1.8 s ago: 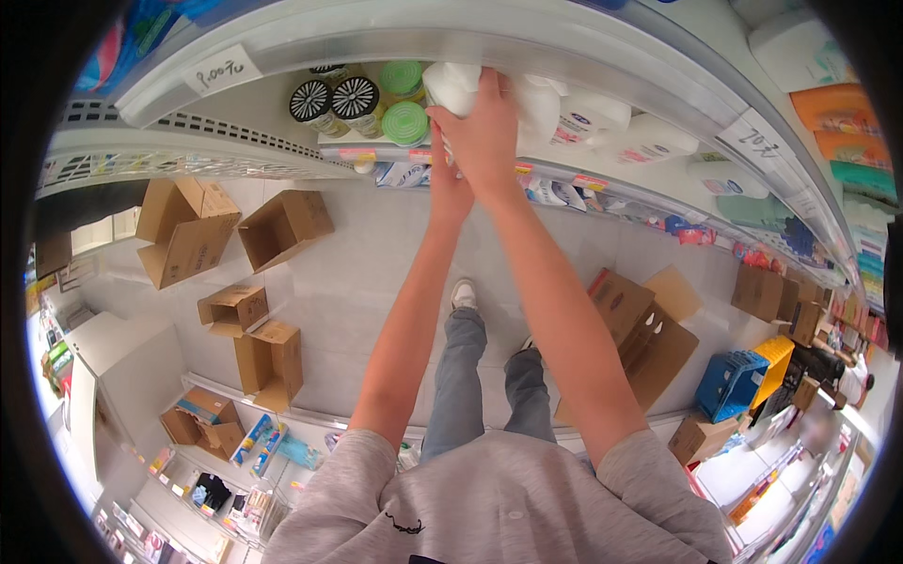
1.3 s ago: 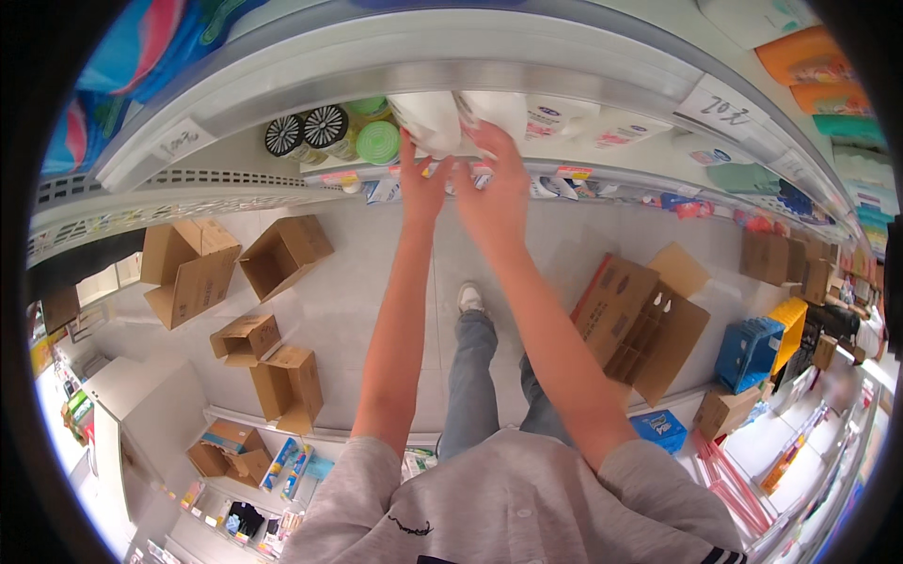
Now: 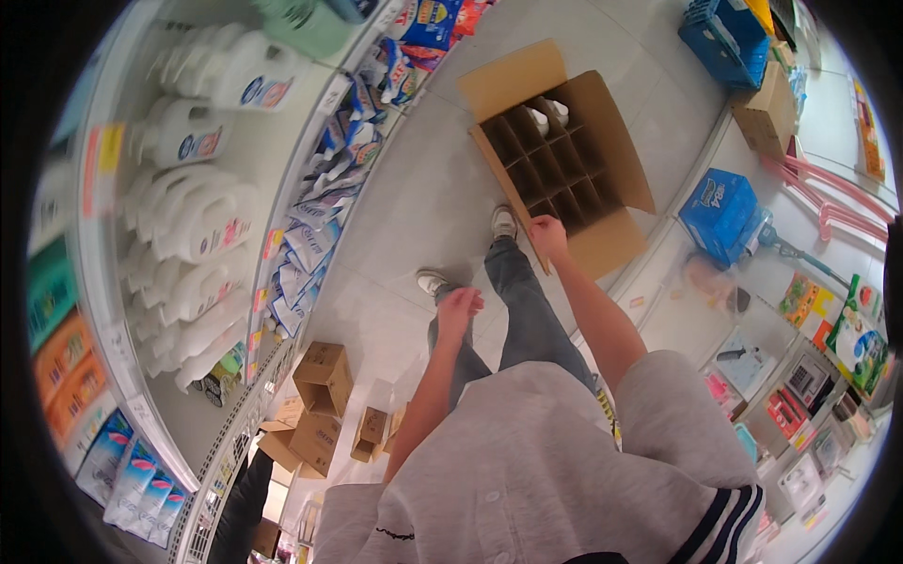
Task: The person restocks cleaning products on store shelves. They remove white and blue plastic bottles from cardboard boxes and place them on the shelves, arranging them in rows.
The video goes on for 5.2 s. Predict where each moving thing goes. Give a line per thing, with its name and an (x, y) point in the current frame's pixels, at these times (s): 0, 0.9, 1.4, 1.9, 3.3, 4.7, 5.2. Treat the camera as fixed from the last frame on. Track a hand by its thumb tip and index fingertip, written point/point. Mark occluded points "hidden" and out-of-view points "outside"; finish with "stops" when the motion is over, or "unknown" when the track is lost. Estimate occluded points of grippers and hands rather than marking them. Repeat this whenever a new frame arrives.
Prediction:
white pump bottle with pink flower label: (538, 120) (544, 122) (543, 131) (488, 244) (511, 180) (491, 206) (493, 201)
white pump bottle with blue label: (254, 75) (254, 75) (254, 75) (254, 75) (254, 77) (272, 89) (272, 89)
left hand: (472, 290)/(475, 293) (499, 283)/(502, 283) (507, 242)/(515, 255) (452, 229)/(485, 232) (250, 100)/(217, 107) (232, 96)/(222, 92) (245, 78)/(239, 75)
right hand: (532, 224)/(531, 222) (535, 142)/(538, 133) (565, 167)/(561, 152) (576, 267)/(552, 263) (534, 197)/(554, 174) (512, 222)/(528, 198) (515, 221)/(530, 197)

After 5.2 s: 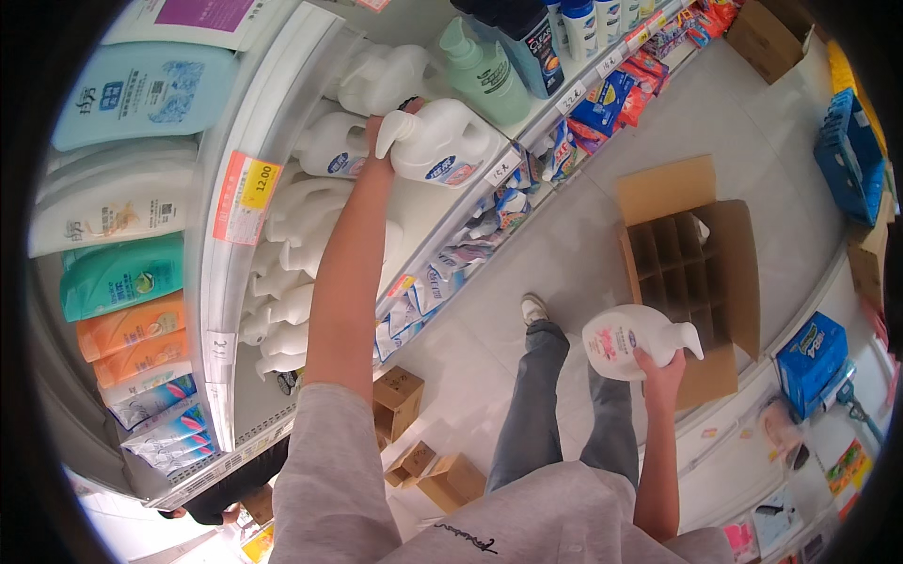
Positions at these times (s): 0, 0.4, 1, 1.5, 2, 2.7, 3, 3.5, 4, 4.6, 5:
white pump bottle with blue label: (333, 145) (318, 148) (347, 149) (347, 168) (376, 139) (406, 110) (420, 93) stops
white pump bottle with blue label: (388, 78) (388, 78) (388, 78) (388, 78) (388, 78) (388, 78) (388, 78) (388, 78) (405, 51) (395, 59) (387, 68)
left hand: (412, 115)/(406, 108) (366, 134)/(357, 120) (325, 137)/(312, 115) (327, 166)/(309, 146) (362, 136)/(343, 119) (400, 105)/(372, 95) (411, 98)/(388, 87) (379, 81)/(370, 88) (405, 83)/(395, 76) (367, 91)/(364, 81) (368, 104)/(364, 95)

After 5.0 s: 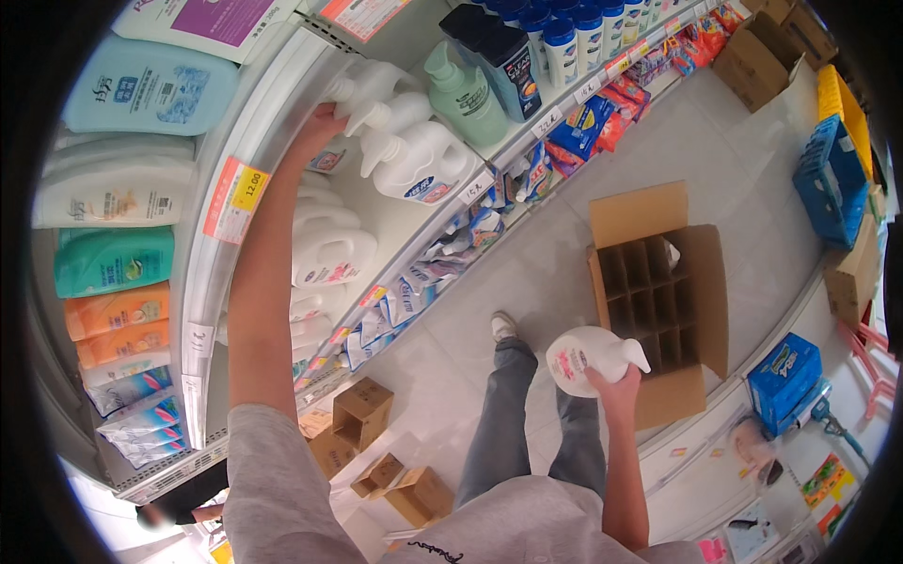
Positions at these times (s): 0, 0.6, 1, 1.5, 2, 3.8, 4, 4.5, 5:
white pump bottle with pink flower label: (588, 361) (592, 356) (591, 355) (579, 342) (511, 318) (336, 208) (351, 196) (366, 164) (328, 168)
left hand: (355, 117)/(351, 108) (356, 126)/(352, 113) (352, 138)/(352, 123) (281, 140)/(275, 139) (491, 323)/(480, 286) (317, 219)/(289, 200) (331, 190)/(305, 172) (329, 175)/(304, 163) (313, 163)/(282, 132)
right hand: (587, 371)/(610, 346) (590, 368)/(611, 344) (592, 364)/(608, 347) (582, 351)/(601, 330) (510, 295)/(517, 261) (432, 392)/(432, 365) (441, 402)/(437, 382) (461, 403)/(454, 387) (484, 392)/(481, 379)

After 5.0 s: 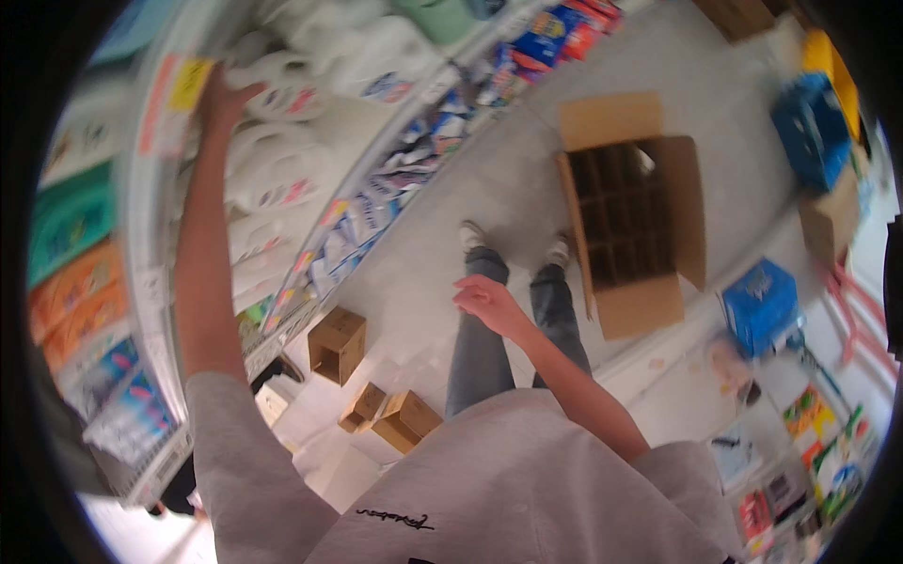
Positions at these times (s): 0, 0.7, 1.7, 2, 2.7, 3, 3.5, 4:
white pump bottle with pink flower label: (645, 161) (645, 161) (640, 165) (688, 215) (560, 300) (459, 265) (359, 182) (303, 100)
left hand: (263, 81)/(229, 58) (272, 152)/(270, 150) (553, 323)/(551, 330) (631, 261)/(630, 210) (527, 306)/(546, 285) (458, 304)/(447, 273) (354, 218)/(325, 177) (287, 101)/(266, 92)
right hand: (461, 300)/(456, 286) (599, 254)/(596, 248) (649, 194)/(649, 184) (721, 250)/(721, 240) (630, 253)/(621, 219) (510, 297)/(509, 267) (414, 222)/(421, 178) (471, 303)/(468, 288)

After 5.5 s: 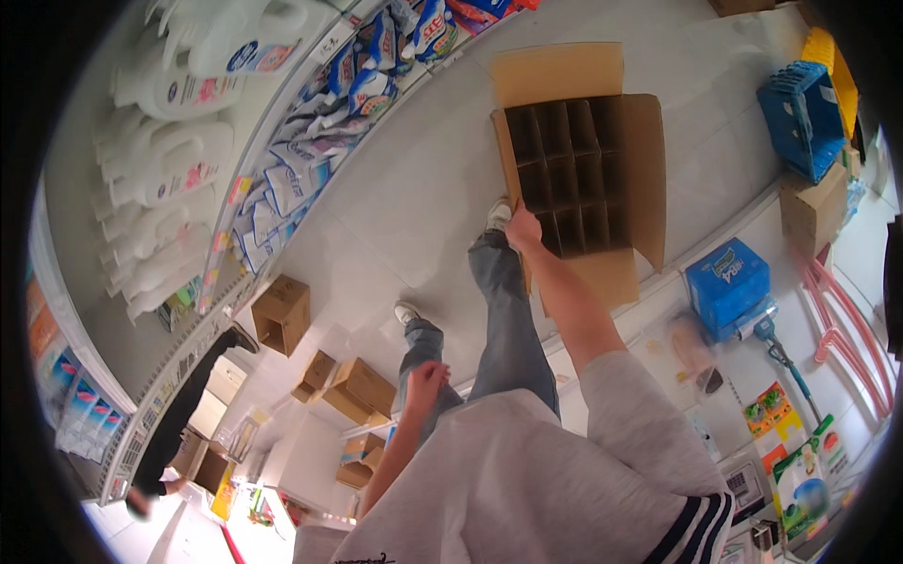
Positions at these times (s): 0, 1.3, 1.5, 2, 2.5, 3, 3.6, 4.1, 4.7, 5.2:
cardboard box with dividers: (574, 176) (326, 497) (314, 520) (296, 493) (288, 478) (317, 440) (304, 449) hidden hidden hidden
left hand: (442, 367)/(446, 369) (358, 456)/(355, 450) (338, 472)/(335, 469) (322, 488)/(322, 487) (314, 469)/(312, 461) (347, 430)/(353, 417) (311, 412)/(317, 418) (318, 458)/(287, 437) (569, 366)/(586, 351) (793, 198)/(781, 216)
right hand: (507, 222)/(520, 204) (365, 452)/(360, 445) (327, 485)/(312, 488) (322, 421)/(310, 411) (327, 424)/(322, 411) (345, 434)/(342, 418) (315, 435)/(325, 433) (347, 424)/(336, 392) (568, 488)/(615, 442) (727, 210)/(726, 193)

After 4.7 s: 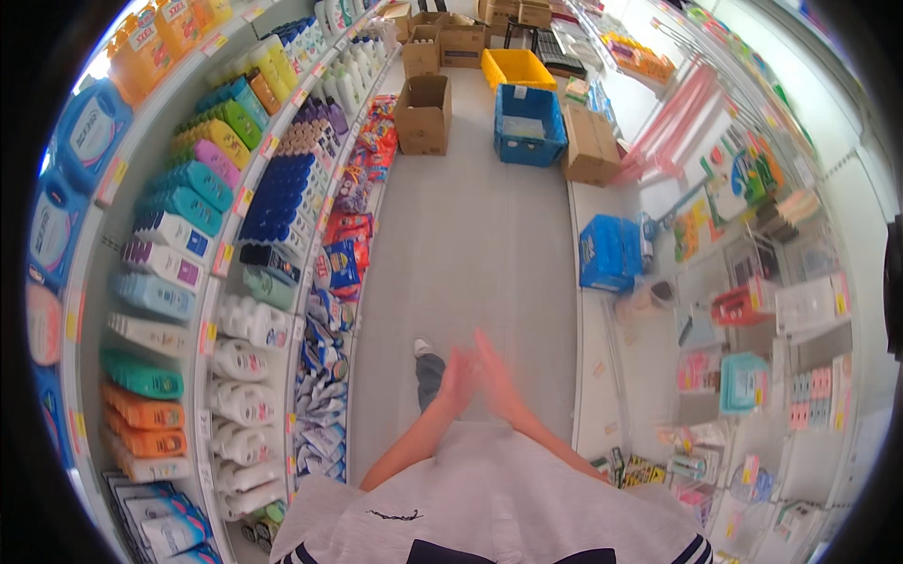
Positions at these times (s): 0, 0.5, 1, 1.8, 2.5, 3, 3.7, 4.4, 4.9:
blue detergent bottle with white cap: hidden hidden hidden (403, 126) (403, 126) (403, 126) (405, 136) (413, 96) (418, 78)
blue detergent bottle with white cap: hidden hidden hidden (414, 126) (414, 126) (414, 126) (423, 140) (426, 105) (430, 90)
left hand: (454, 351)/(473, 348) (416, 223)/(434, 226) (401, 162)/(401, 168) (423, 75)/(421, 78) (420, 101)/(418, 105) (406, 144)/(402, 149) (412, 152)/(400, 157) (421, 110)/(413, 121) (409, 102)/(406, 104)
right hand: (472, 367)/(474, 338) (465, 244)/(467, 239) (544, 284)/(541, 293) (488, 80)/(487, 84) (456, 76)/(452, 79) (420, 117)/(419, 123) (419, 144)/(424, 148) (424, 111)/(429, 112) (428, 95)/(432, 96)

